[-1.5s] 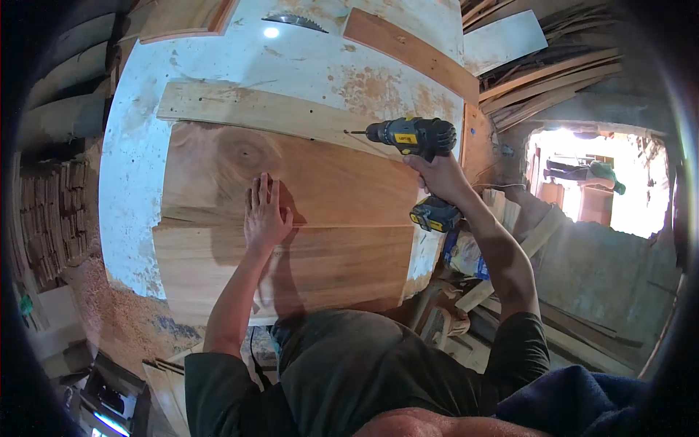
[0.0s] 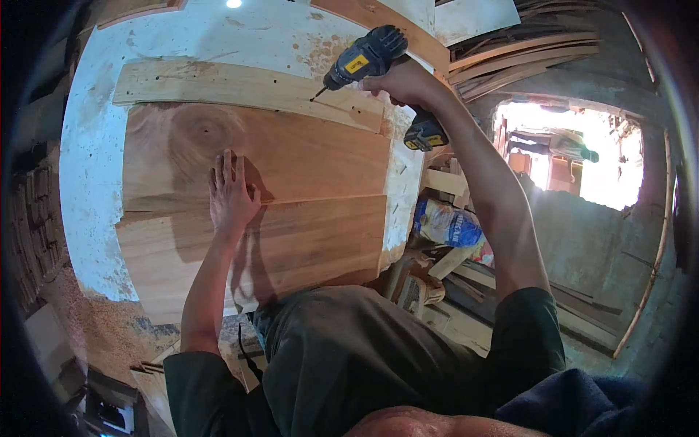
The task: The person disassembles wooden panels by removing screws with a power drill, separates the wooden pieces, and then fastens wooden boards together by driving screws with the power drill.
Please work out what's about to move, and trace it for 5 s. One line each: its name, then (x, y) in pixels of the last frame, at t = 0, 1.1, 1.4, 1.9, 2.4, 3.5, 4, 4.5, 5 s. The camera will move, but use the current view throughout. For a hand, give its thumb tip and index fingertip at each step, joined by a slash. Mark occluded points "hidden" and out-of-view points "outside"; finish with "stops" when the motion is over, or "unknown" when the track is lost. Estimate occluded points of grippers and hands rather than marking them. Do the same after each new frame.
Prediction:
black and yellow cordless drill: (374, 59) (389, 64) (387, 63) (390, 67) (396, 70) (185, 31) (183, 25) (172, 30) (142, 24)
left hand: (251, 186)/(238, 154) (251, 186)/(238, 154) (251, 186)/(238, 154) (251, 186)/(238, 155) (250, 187)/(236, 156) (194, 101)/(176, 85) stops
right hand: (360, 87)/(375, 86) (379, 90)/(388, 97) (376, 89)/(388, 96) (379, 96)/(390, 103) (386, 99)/(395, 104) (180, 65)/(192, 57) (182, 58)/(193, 48) (173, 64)/(189, 55) (148, 54)/(165, 49)

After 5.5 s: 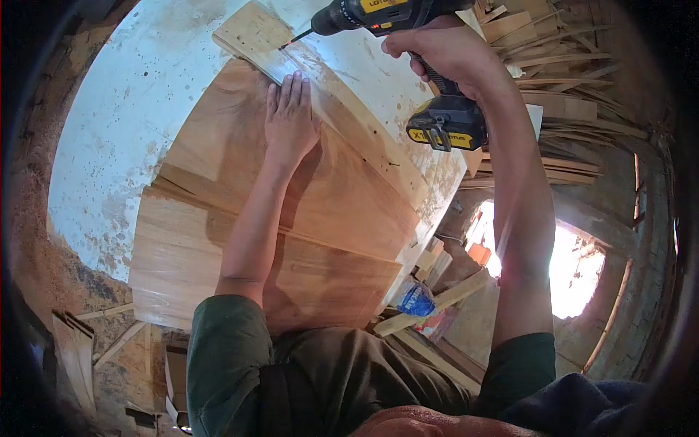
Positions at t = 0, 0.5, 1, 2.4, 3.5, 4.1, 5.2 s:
black and yellow cordless drill: (402, 15) (390, 37) (424, 324) (356, 345) (156, 334) hidden hidden
long pale wooden plank with screws: (325, 101) (325, 101) (329, 109) (603, 87) hidden hidden hidden
left hand: (316, 111)/(305, 78) (317, 113)/(308, 77) (320, 112)/(311, 80) (589, 254)/(604, 240) unknown
right hand: (389, 50)/(403, 59) (391, 84)/(407, 95) (423, 341)/(438, 316) (373, 375)/(389, 358) (170, 417)/(166, 409) unknown

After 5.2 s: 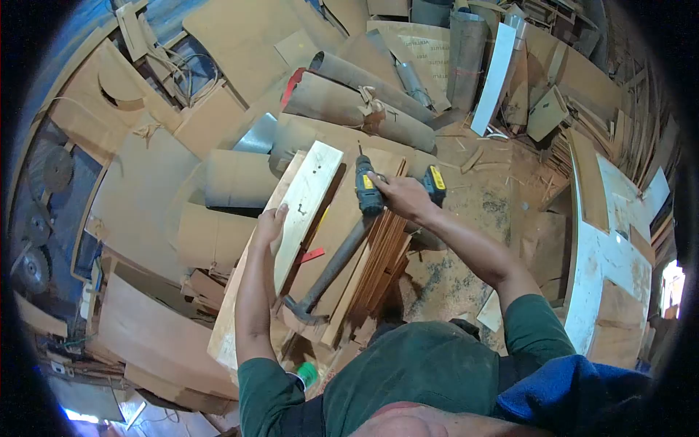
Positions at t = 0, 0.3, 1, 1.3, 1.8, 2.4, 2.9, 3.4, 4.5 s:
black and yellow cordless drill: (371, 190) (361, 193) (347, 190) (354, 188) (354, 188) hidden hidden hidden hidden
long pale wooden plank with screws: (297, 213) (303, 209) (313, 211) (313, 211) (313, 211) hidden hidden hidden hidden
small red lighter: (312, 256) (312, 256) (312, 256) (334, 250) (467, 335) (538, 373) hidden hidden hidden
left hand: (283, 205)/(279, 218) (286, 214)/(280, 220) (279, 221)/(271, 211) (334, 246)/(335, 234) (514, 341)/(513, 338) (541, 388)/(538, 382) (593, 390)/(589, 388) (610, 396)/(607, 397) unknown
right hand: (388, 194)/(370, 173) (372, 197)/(360, 178) (365, 201)/(366, 182) (446, 288)/(446, 282) (509, 418)/(508, 416) outside unknown

